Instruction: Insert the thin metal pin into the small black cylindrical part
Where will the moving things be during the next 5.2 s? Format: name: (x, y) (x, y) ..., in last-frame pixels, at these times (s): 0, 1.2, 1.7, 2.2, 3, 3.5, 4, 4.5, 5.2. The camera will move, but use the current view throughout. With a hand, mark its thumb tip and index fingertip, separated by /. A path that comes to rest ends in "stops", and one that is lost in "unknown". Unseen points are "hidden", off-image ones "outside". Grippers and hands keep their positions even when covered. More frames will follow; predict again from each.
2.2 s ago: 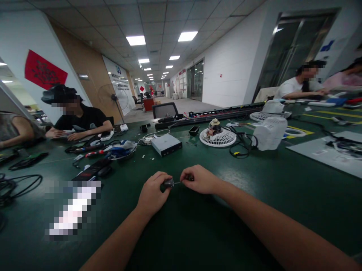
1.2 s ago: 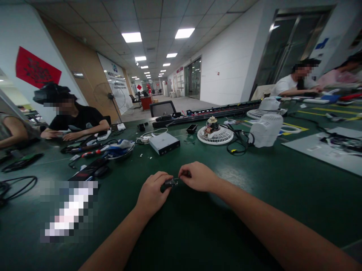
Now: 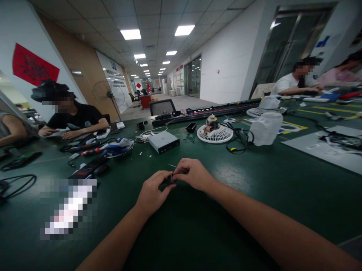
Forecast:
thin metal pin tool with dark handle: (178, 168) (180, 174) (181, 176) (181, 175) (179, 169) (181, 167) (178, 175) (178, 175) (177, 182)
left hand: (172, 185)/(174, 173) (168, 183)/(170, 176) (168, 185)/(172, 176) (165, 181)/(167, 174) (171, 187)/(169, 183) (165, 180)/(162, 182) (165, 182)/(162, 185) stops
right hand: (173, 178)/(173, 176) (182, 176)/(178, 176) (183, 178)/(179, 179) (179, 182)/(180, 180) (175, 180)/(176, 177) (183, 169)/(180, 166) (181, 178)/(176, 177) (180, 178)/(176, 177) (178, 187)/(176, 183)

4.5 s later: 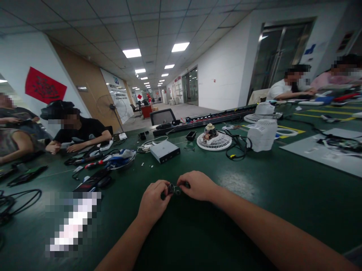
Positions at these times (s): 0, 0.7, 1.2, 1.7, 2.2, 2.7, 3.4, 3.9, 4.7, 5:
thin metal pin tool with dark handle: (180, 185) (179, 192) (178, 181) (180, 185) (180, 183) (183, 178) (180, 178) (181, 183) (182, 183) (183, 186)
right hand: (182, 187)/(178, 187) (180, 197)/(178, 193) (176, 188)/(173, 188) (178, 189)/(176, 188) (176, 191)/(179, 195) (178, 190)/(181, 193) (176, 191)/(178, 187) (183, 185)/(180, 185) (182, 187)/(180, 188) (183, 190)/(180, 191)

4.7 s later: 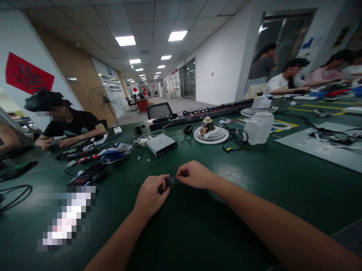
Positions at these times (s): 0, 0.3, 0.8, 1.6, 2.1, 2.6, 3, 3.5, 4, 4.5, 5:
right hand: (179, 179)/(177, 181) (180, 183)/(177, 184) (180, 181)/(178, 182) (173, 180)/(170, 179) (174, 182)/(173, 179) (173, 181)/(173, 178) (173, 181)/(171, 180) (172, 183)/(172, 182) (173, 183)/(172, 182) (174, 182)/(172, 181) (173, 183)/(169, 182)

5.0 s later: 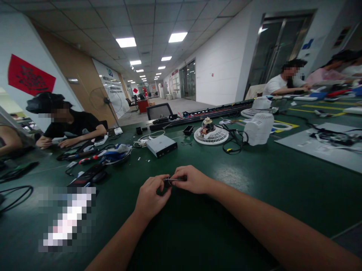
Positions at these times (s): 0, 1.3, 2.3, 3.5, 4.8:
left hand: (167, 188)/(162, 193) (169, 191)/(165, 194) (164, 186)/(162, 180) (162, 184)/(162, 179) (172, 193)/(172, 182)
right hand: (173, 184)/(169, 184) (173, 184)/(171, 182) (179, 182)/(172, 181) (180, 181)/(175, 181) (172, 186)/(174, 184)

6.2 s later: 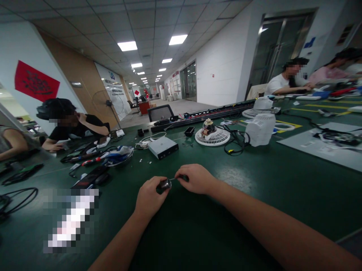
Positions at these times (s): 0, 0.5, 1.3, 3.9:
small black cylindrical part: (164, 186) (166, 186) (164, 184) (162, 235)
thin metal pin tool with dark handle: (178, 177) (178, 182) (177, 189) (189, 212)
left hand: (167, 188)/(168, 181) (167, 189)/(169, 182) (165, 186)/(164, 181) (162, 239)/(161, 224)
right hand: (180, 181)/(176, 181) (181, 183)/(177, 184) (175, 193)/(175, 192) (195, 224)/(182, 211)

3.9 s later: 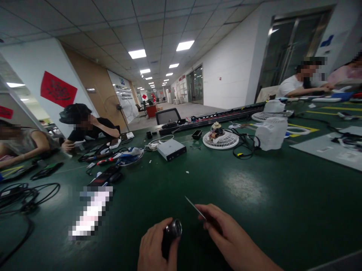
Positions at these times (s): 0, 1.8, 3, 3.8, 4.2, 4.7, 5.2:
small black cylindrical part: (172, 233) (179, 237) (162, 219) (163, 181) (165, 183) (166, 181) (158, 181)
thin metal pin tool with dark handle: (199, 212) (200, 234) (189, 194) (168, 174) (170, 173) (171, 173) (173, 177)
left hand: (173, 237)/(171, 223) (179, 243)/(180, 227) (164, 221)/(163, 208) (165, 185)/(164, 179) (167, 187)/(167, 180) (167, 186)/(168, 177) (161, 183)/(160, 178)
right hand: (205, 224)/(192, 212) (211, 234)/(199, 239) (189, 205)/(190, 202) (168, 180)/(168, 177) (168, 183)/(170, 179) (171, 177)/(171, 174) (175, 178)/(172, 178)

